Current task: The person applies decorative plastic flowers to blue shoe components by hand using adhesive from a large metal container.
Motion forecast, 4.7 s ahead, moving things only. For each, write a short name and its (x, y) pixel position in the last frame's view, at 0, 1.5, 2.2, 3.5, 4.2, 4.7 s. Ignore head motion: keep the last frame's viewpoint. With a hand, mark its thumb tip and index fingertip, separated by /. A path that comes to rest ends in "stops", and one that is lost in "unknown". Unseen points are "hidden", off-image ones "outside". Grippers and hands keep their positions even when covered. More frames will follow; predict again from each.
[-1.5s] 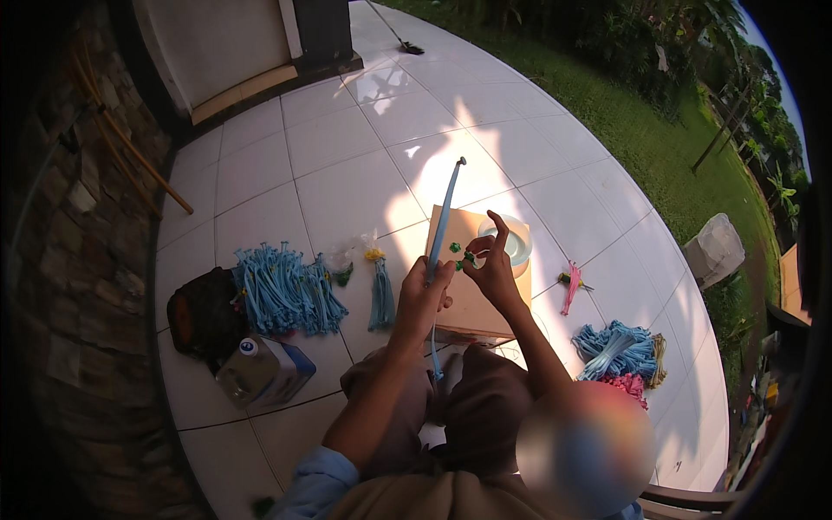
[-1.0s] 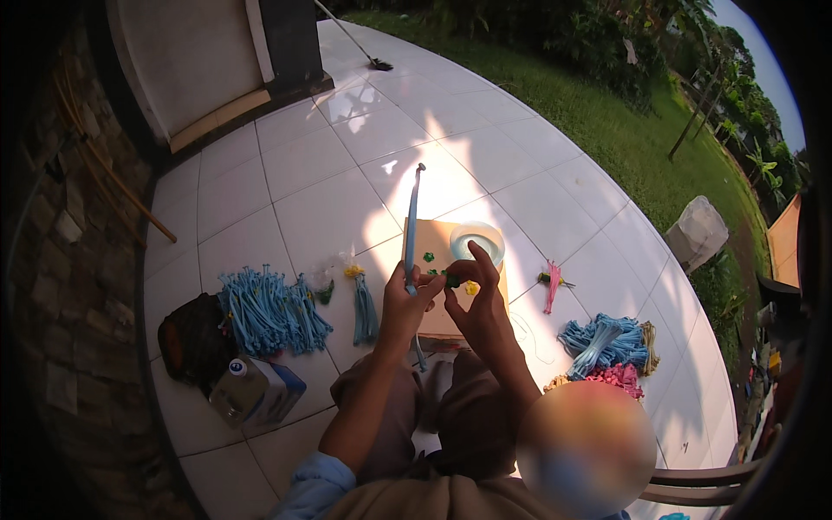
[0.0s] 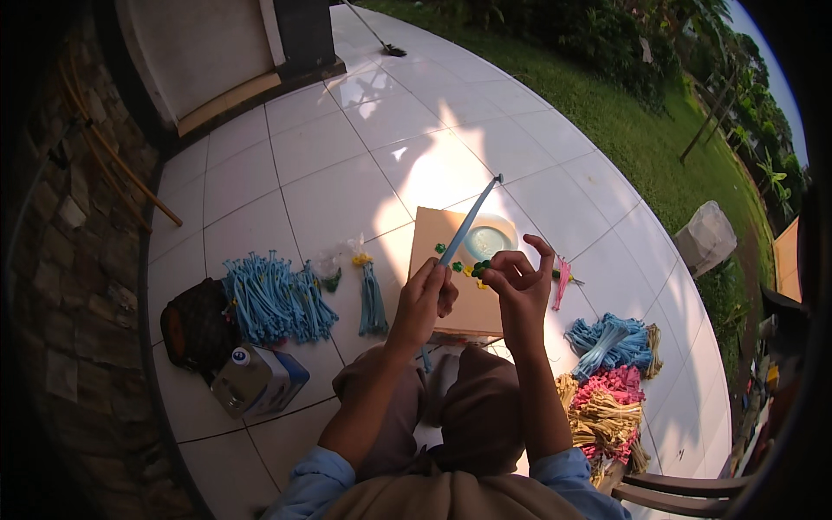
light blue sandal strap: (435, 276) (456, 276) (409, 260) hidden hidden hidden
green plastic flower: (481, 269) (461, 270) hidden hidden hidden hidden
light blue sandal strap: hidden hidden hidden hidden (364, 289) (337, 215)
left hand: (441, 264)/(445, 284) (461, 275)/(466, 287) (401, 266)/(410, 260) (311, 299)/(300, 292) (364, 300)/(359, 282) (331, 253)/(318, 219)
right hand: (484, 272)/(524, 236) (471, 258)/(515, 230) (510, 238)/(529, 220) (344, 307)/(343, 288) (371, 297)/(384, 279) (366, 244)/(379, 198)

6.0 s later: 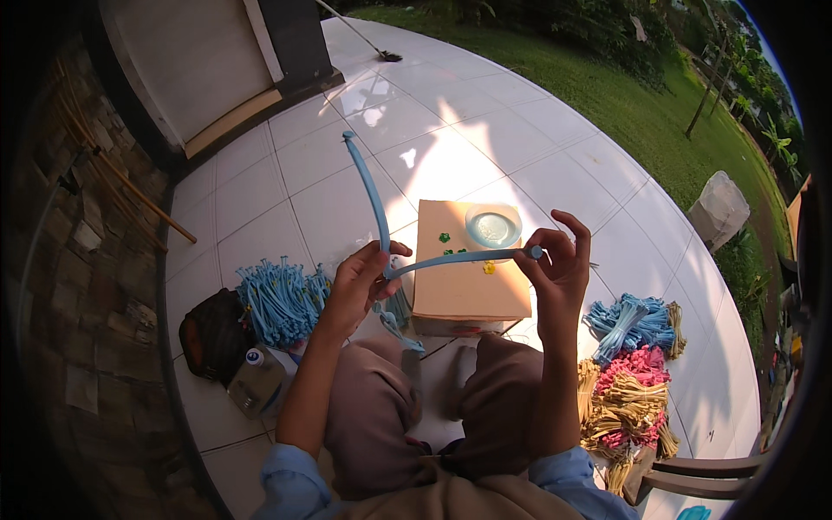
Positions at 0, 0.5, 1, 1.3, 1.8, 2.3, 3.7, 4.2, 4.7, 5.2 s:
light blue sandal strap: (389, 270) (411, 286) (420, 295) (422, 275) (400, 260) (375, 243) (372, 294) (393, 284) (386, 270) (394, 272)
left hand: (388, 251)/(399, 253) (415, 282)/(419, 302) (421, 290)/(423, 309) (426, 271)/(433, 286) (398, 249)/(406, 225) (367, 264)/(379, 261) (396, 291)/(378, 283) (399, 272)/(405, 272) (401, 259)/(385, 263) (408, 263)/(397, 267)
right hand: (515, 258)/(549, 214) (508, 252)/(542, 208) (513, 253)/(568, 206) (518, 251)/(559, 208) (443, 284)/(473, 228) (426, 236)/(432, 180) (448, 302)/(465, 231) (518, 242)/(552, 200) (511, 223)/(535, 193) (494, 272)/(493, 254)

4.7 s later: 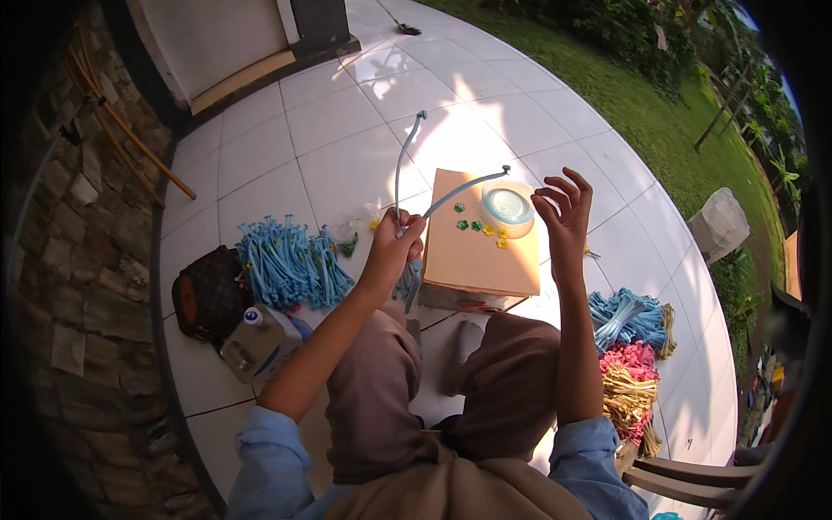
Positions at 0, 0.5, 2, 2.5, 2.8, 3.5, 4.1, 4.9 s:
light blue sandal strap: (407, 231) (410, 236) (433, 246) (438, 234) (442, 235) (443, 239) (441, 248) (407, 226)
yellow plastic flower: (502, 243) (503, 244) (474, 249) (486, 233) (489, 226) (470, 222) (469, 226) (413, 181)
left hand: (424, 221)/(407, 224) (425, 228)/(414, 231) (463, 242)/(434, 241) (448, 230)/(448, 227) (456, 234)/(448, 229) (461, 236)/(452, 233) (461, 236)/(433, 242) (413, 195)/(391, 211)
right hand: (536, 198)/(561, 173) (505, 248)/(507, 230) (481, 262)/(493, 241) (489, 239)/(514, 207) (492, 231)/(514, 207) (479, 224)/(505, 209) (474, 219)/(508, 194) (439, 252)/(437, 240)

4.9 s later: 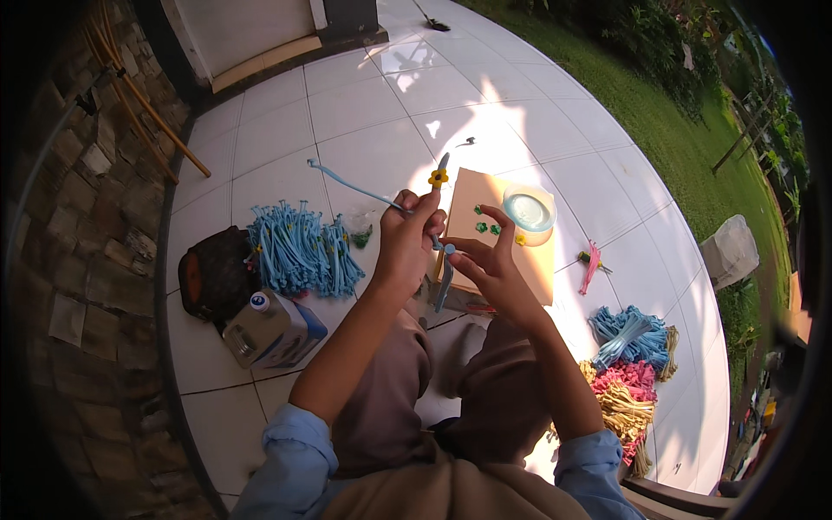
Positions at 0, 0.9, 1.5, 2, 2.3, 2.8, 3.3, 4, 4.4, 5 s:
light blue sandal strap: (426, 224) (474, 217) (458, 232) (446, 230) (458, 225) (441, 216) (423, 213) (423, 217) (429, 213) (474, 226)
yellow plastic flower: (438, 178) (485, 210) (516, 233) (511, 236) hidden hidden hidden hidden hidden hidden
green plastic flower: (481, 227) (481, 227) (481, 227) (481, 227) (481, 227) (481, 227) (481, 227) (477, 219) (468, 232) (522, 226)
left hand: (436, 193)/(412, 206) (494, 227)/(485, 224) (472, 234)/(458, 230) (446, 192)/(457, 217) (461, 217)/(443, 244) (445, 210)/(428, 234) (427, 203)/(419, 225) (447, 206)/(439, 223) (469, 219)/(439, 220) (468, 208)/(468, 244)
right hand: (457, 252)/(455, 240) (488, 233)/(497, 199) (528, 228)/(538, 188) (516, 238)/(551, 205) (559, 211)/(586, 187) (551, 217)/(584, 186) (484, 235)/(482, 209) (483, 230)/(488, 195) (475, 247)/(488, 210) (521, 235)/(561, 203)

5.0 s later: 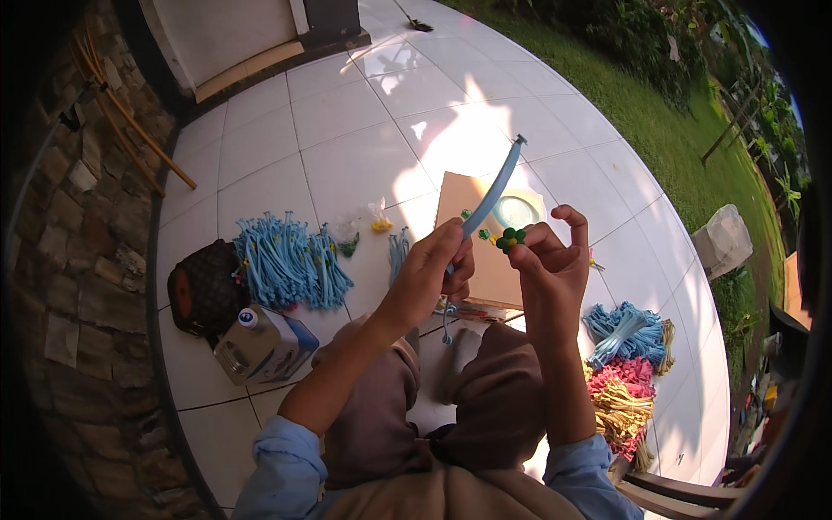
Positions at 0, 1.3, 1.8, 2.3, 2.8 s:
light blue sandal strap: (459, 238) (471, 240) (487, 241) (398, 230) (324, 225)
green plastic flower: (510, 239) (484, 230) (498, 239) hidden hidden
left hand: (452, 220)/(453, 257) (467, 235)/(472, 267) (482, 239)/(474, 271) (402, 207)/(380, 192) (321, 186)/(306, 189)
right hand: (509, 247)/(550, 211) (499, 225)/(541, 198) (499, 223)/(527, 201) (535, 202)/(540, 187) (325, 262)/(336, 216)

